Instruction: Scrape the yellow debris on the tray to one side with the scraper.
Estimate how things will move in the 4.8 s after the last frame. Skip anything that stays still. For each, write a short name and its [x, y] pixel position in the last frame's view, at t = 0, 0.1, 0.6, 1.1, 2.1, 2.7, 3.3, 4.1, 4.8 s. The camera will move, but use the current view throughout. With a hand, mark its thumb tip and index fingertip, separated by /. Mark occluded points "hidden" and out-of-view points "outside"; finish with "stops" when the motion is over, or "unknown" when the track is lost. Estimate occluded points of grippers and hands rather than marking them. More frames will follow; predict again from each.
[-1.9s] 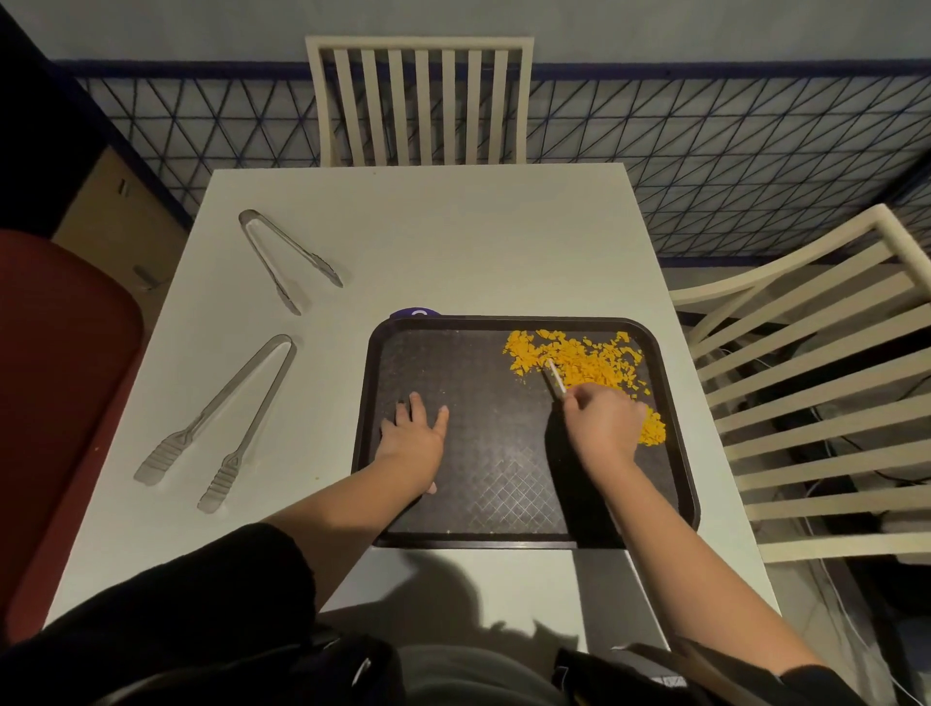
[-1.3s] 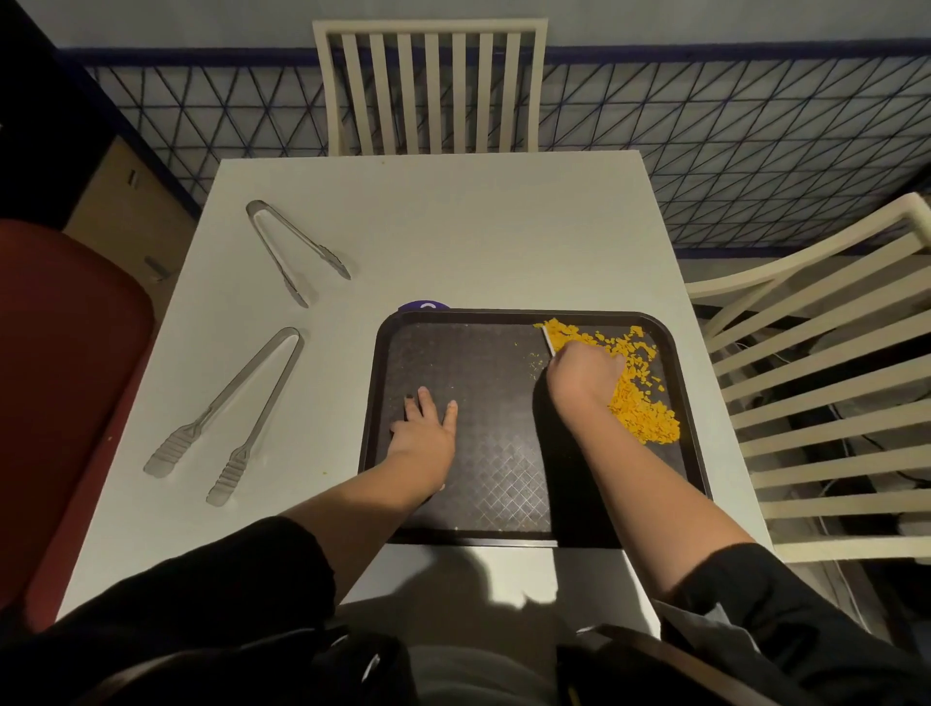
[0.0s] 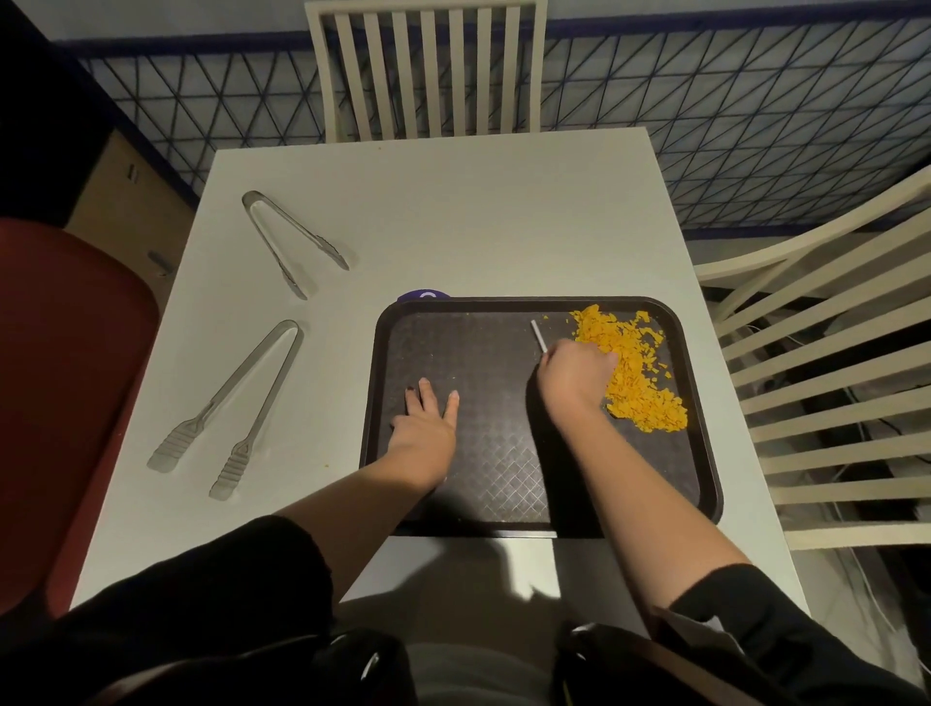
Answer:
small white scraper: [540, 339] [570, 335] [566, 350] [560, 347] [583, 351] [603, 409] [632, 363] [628, 368] [623, 372]
pile of yellow debris: [630, 365] [633, 355] [632, 353] [630, 350] [626, 347] [627, 357] [630, 355] [623, 340] [623, 340]
right hand: [557, 356]/[556, 363] [588, 352]/[587, 362] [583, 366]/[583, 378] [577, 355]/[580, 367] [598, 364]/[603, 379] [640, 433]/[628, 431] [654, 376]/[651, 386] [665, 372]/[655, 379] [664, 386]/[648, 388]

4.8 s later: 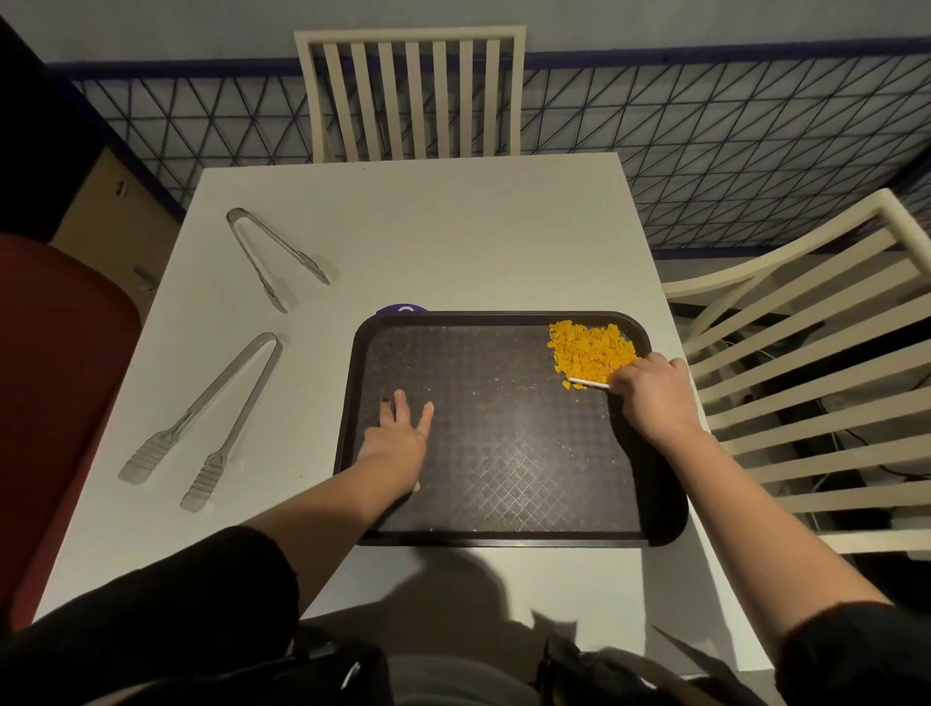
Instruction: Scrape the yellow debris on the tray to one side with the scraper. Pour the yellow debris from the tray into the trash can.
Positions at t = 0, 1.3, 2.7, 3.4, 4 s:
dark brown plastic tray: [508, 422] [489, 384] [505, 422] [488, 511] outside
small white scraper: [592, 383] [563, 370] [552, 359] [541, 442] [585, 700]
pile of yellow debris: [592, 352] [592, 345] [601, 360] [596, 444] outside
left hand: [414, 478]/[427, 394] [413, 478]/[428, 394] [339, 449]/[334, 459] [303, 549]/[316, 563] outside
right hand: [632, 397]/[617, 399] [592, 388]/[585, 384] [592, 431]/[594, 424] [697, 582]/[707, 563] outside

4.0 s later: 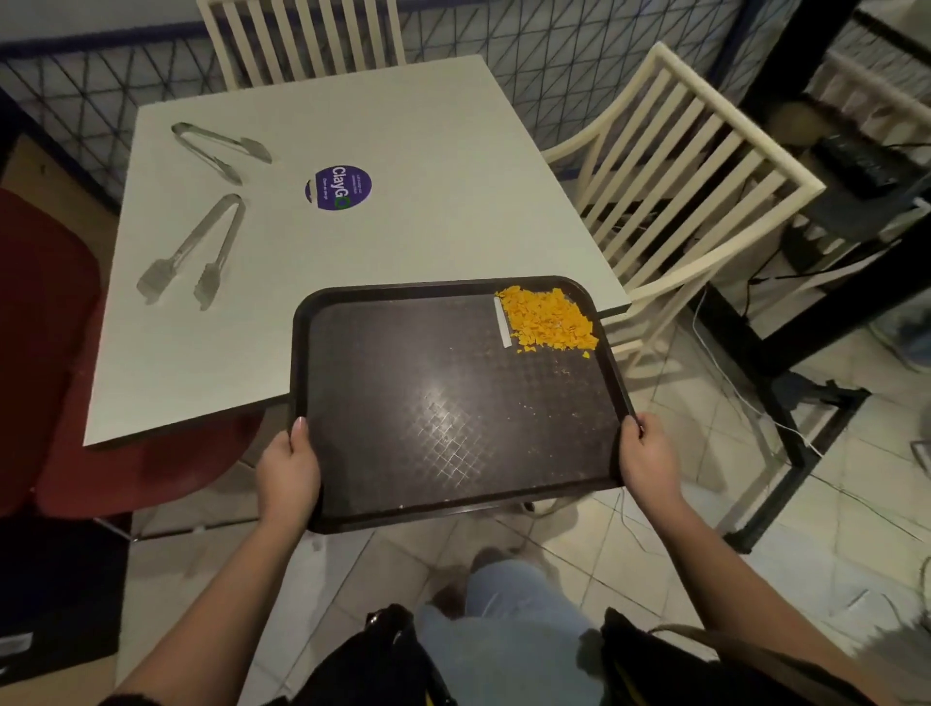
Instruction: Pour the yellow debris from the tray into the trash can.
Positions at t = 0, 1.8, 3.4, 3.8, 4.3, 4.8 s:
dark brown plastic tray: [455, 396] [508, 518] [534, 493] [527, 488] [535, 483] [525, 483]
small white scraper: [503, 322] [532, 482] [554, 458] [554, 458] hidden hidden
pile of yellow debris: [547, 320] [544, 477] [533, 465] stops
left hand: [296, 418]/[311, 448] [423, 524]/[420, 545] [480, 482]/[488, 491] [467, 480]/[470, 496] [464, 493]/[463, 500] [457, 491]/[458, 499]
right hand: [629, 416]/[622, 428] [632, 542]/[623, 539] [652, 514]/[642, 523] [560, 494]/[560, 500] [539, 476]/[547, 475] [500, 488]/[487, 481]

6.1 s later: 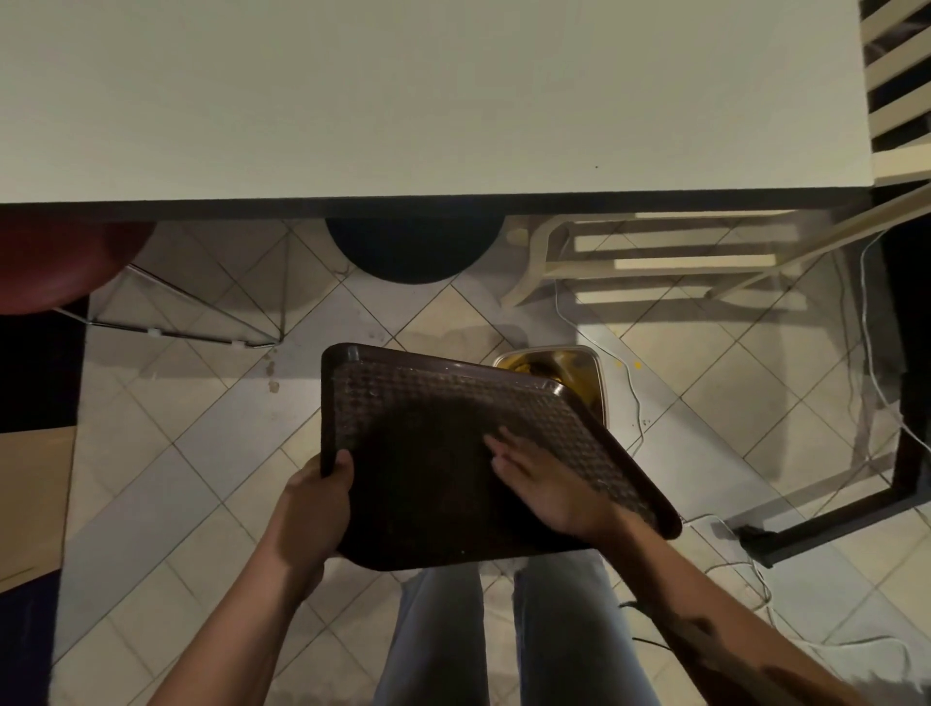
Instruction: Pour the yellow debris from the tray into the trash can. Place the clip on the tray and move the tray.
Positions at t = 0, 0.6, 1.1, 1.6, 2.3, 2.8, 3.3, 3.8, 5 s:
dark brown plastic tray: [473, 460] [466, 475] [464, 468] [453, 487] [442, 480] [451, 493] [438, 470] [391, 417] [448, 125]
left hand: [344, 449]/[351, 444] [322, 462]/[332, 459] [329, 447]/[334, 445] [306, 467]/[325, 472] [286, 468]/[301, 464] [306, 492]/[310, 473] [256, 514]/[271, 470] unknown
right hand: [499, 458]/[486, 432] [543, 413]/[545, 408] [553, 463]/[564, 456] [532, 407]/[543, 395] [528, 390]/[528, 383] [554, 409]/[550, 397] [562, 406]/[571, 408] [710, 466]/[697, 418] outside

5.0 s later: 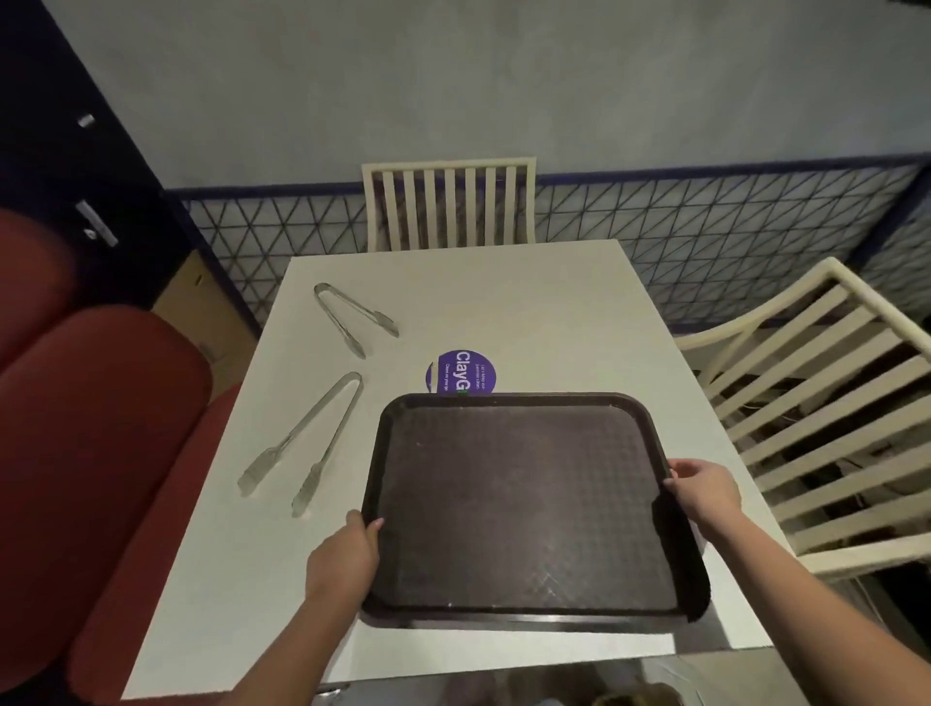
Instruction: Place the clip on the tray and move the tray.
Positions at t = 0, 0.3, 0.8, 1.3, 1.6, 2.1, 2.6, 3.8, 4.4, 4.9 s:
dark brown plastic tray: [528, 505] [530, 503] [520, 506] [513, 519] stops
metal tongs with wide tips: [311, 437] [311, 437] [311, 437] [311, 437] [311, 437] [315, 418] [306, 413] [473, 476] [470, 488] [471, 489]
metal tongs with narrow tips: [352, 316] [352, 316] [352, 316] [352, 316] [352, 316] [342, 310] [351, 328] [569, 481] [564, 493] [567, 495]
left hand: [375, 513]/[362, 529] [378, 513]/[365, 529] [372, 502]/[351, 514] [342, 428]/[316, 422] [345, 431]/[303, 394] [331, 417]/[303, 394] [320, 414]/[295, 390] [508, 465]/[462, 437] [505, 475]/[453, 451] [506, 478]/[449, 449]
right hand: [668, 482]/[662, 469] [665, 478]/[659, 464] [636, 457]/[641, 437] [480, 388]/[484, 371] [371, 328]/[389, 308] [322, 313]/[353, 293] [331, 327]/[354, 311] [541, 470]/[589, 425] [537, 479]/[583, 432] [537, 480]/[586, 432]

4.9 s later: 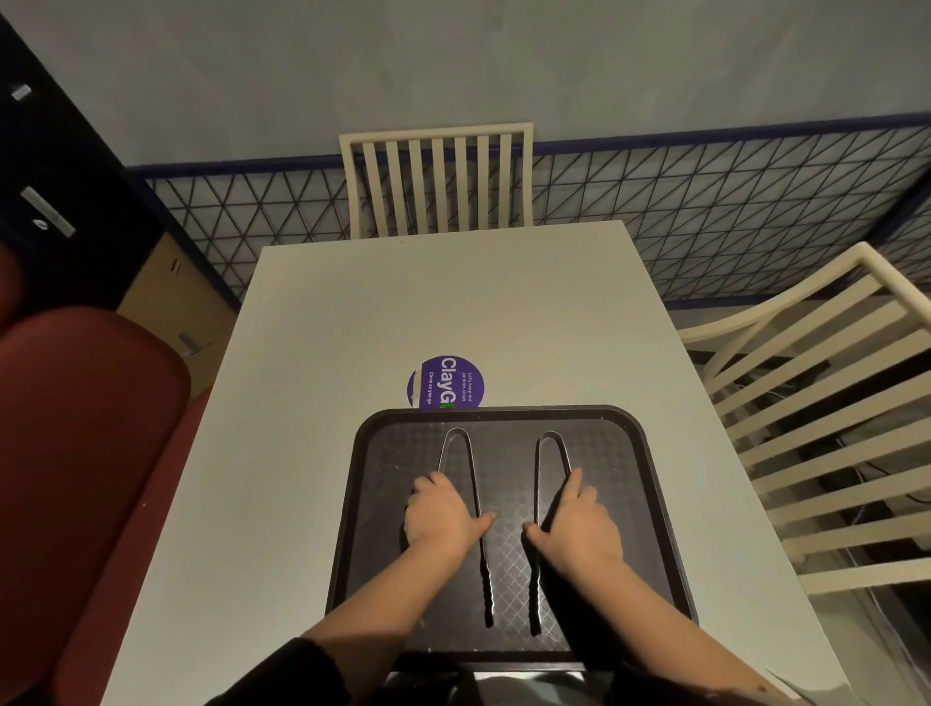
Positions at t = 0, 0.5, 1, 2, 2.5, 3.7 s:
dark brown plastic tray: [506, 530] [506, 530] [506, 530] [506, 530] [506, 530] [445, 428]
metal tongs with wide tips: [454, 521] [452, 523] [452, 525] [453, 524] [453, 528] [385, 422]
metal tongs with narrow tips: [559, 527] [560, 526] [561, 525] [561, 526] [565, 529] [484, 413]
left hand: [492, 510]/[431, 475] [491, 514]/[431, 478] [492, 515]/[431, 479] [501, 509]/[427, 467] [386, 506]/[368, 506] [285, 484]/[289, 490]
right hand: [525, 514]/[581, 458] [526, 513]/[580, 455] [528, 514]/[580, 457] [523, 511]/[582, 454] [617, 525]/[625, 538] [579, 449]/[568, 440]

